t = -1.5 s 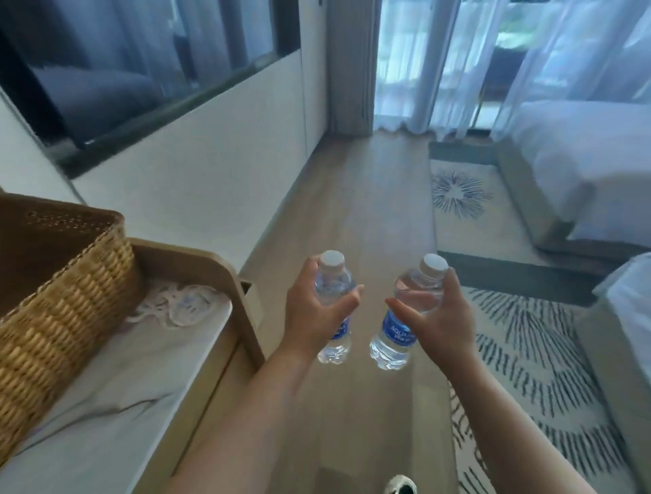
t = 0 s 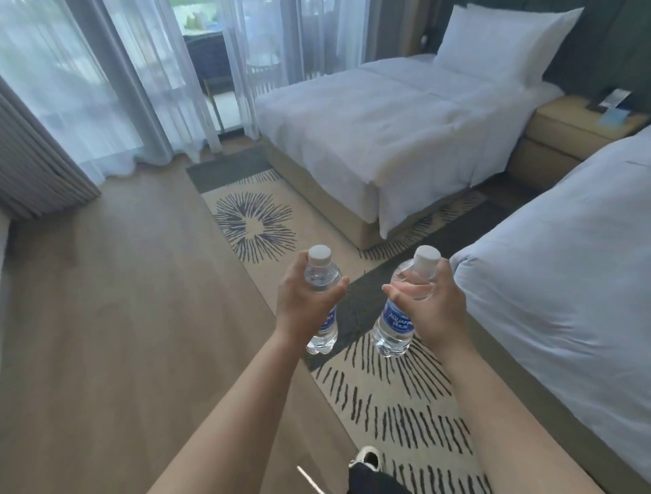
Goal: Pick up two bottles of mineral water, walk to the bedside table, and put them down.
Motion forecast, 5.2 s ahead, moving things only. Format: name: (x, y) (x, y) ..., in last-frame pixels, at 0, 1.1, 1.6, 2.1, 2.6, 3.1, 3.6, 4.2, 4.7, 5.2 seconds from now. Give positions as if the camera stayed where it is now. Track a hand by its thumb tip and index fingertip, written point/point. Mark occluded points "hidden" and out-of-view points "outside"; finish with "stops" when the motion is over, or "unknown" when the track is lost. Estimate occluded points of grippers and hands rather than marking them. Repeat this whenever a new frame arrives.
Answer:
clear water bottle with blue label: (321, 301) (423, 152) (463, 112) (521, 97) (552, 87) (582, 72) (614, 74) (630, 87) (610, 94) (605, 89)
clear water bottle with blue label: (405, 304) (466, 155) (501, 117) (546, 104) (583, 89) (615, 73) (650, 73) outside outside outside
left hand: (347, 278)/(327, 263) (444, 115)/(436, 110) (484, 76)/(479, 67) (545, 61)/(539, 58) (578, 54)/(573, 50) (609, 39)/(600, 40) (643, 44)/(637, 42) outside (639, 69)/(633, 69) (632, 66)/(628, 62)
right hand: (383, 289)/(415, 265) (457, 123)/(481, 121) (496, 86)/(518, 83) (545, 75)/(564, 72) (583, 62)/(600, 59) (617, 49)/(633, 45) outside outside outside outside

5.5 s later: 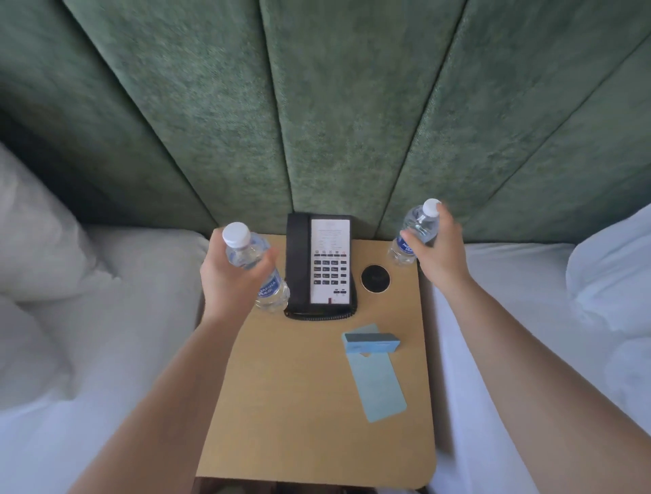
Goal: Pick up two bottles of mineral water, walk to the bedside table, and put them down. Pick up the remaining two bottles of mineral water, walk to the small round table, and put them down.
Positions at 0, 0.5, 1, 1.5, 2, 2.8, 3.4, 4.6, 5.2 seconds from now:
clear water bottle with blue label: (257, 269) (241, 236) (240, 225) (238, 219) (236, 221) (230, 222) (230, 222) hidden hidden
left hand: (272, 248)/(249, 239) (241, 224)/(221, 211) (225, 223)/(208, 194) (205, 213)/(206, 198) (199, 219)/(195, 197) (249, 367)/(245, 313) outside unknown
right hand: (400, 233)/(427, 211) (287, 255)/(297, 236) (239, 242)/(243, 220) (231, 238)/(222, 221) (231, 231)/(228, 207) (334, 370)/(350, 329) outside unknown

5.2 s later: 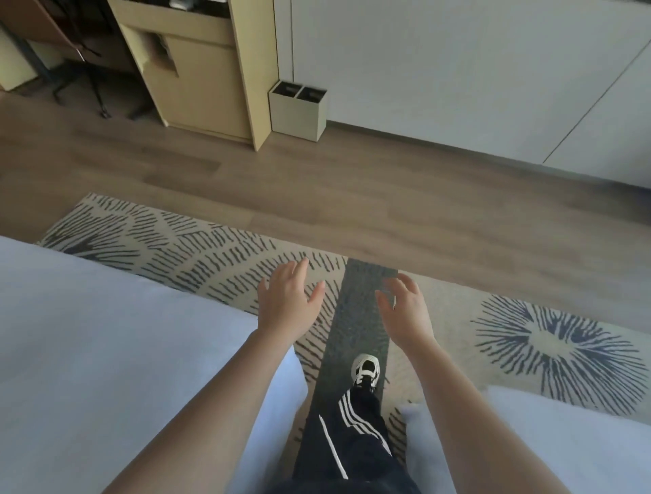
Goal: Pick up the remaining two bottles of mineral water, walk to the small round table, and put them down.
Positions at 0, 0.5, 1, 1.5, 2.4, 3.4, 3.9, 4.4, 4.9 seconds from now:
left hand: (321, 279)/(304, 257) (315, 150)/(295, 143) (254, 104)/(238, 103) (192, 48)/(178, 47) outside outside outside outside outside
right hand: (380, 290)/(385, 278) (354, 144)/(353, 139) (287, 104)/(286, 101) (215, 47)/(216, 44) outside outside outside outside outside

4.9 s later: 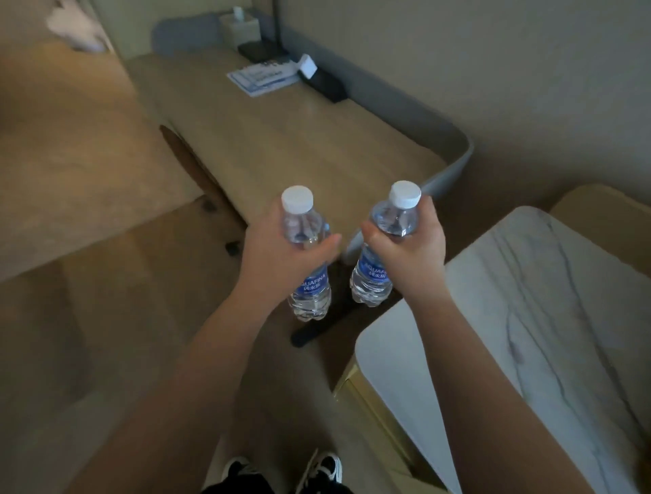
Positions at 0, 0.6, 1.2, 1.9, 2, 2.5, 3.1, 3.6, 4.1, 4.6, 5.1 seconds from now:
clear water bottle with blue label: (307, 255) outside outside outside hidden hidden hidden hidden outside outside outside
clear water bottle with blue label: (384, 245) outside outside outside outside hidden hidden outside outside outside outside
left hand: (335, 239)/(314, 215) outside outside unknown
right hand: (363, 225)/(391, 199) outside outside unknown

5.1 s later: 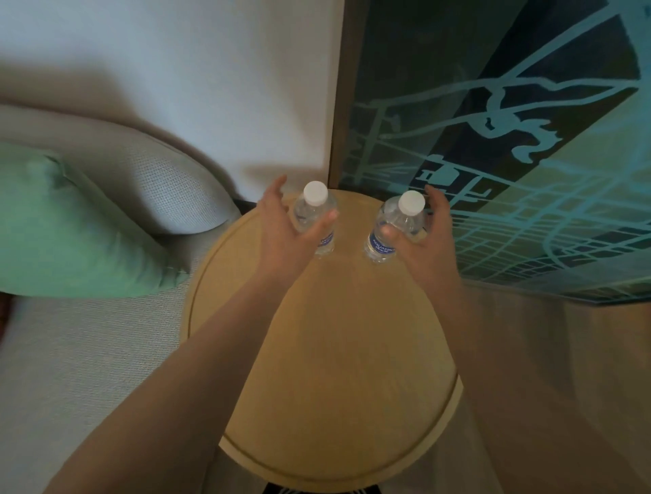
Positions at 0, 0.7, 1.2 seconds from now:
clear water bottle with blue label: (318, 219) (323, 191) (322, 189)
clear water bottle with blue label: (394, 227) (375, 198) (368, 193)
left hand: (334, 212)/(287, 180) (330, 187)/(305, 170) (334, 182)/(295, 160)
right hand: (380, 228)/(419, 192) (372, 194)/(392, 177) (366, 186)/(390, 165)

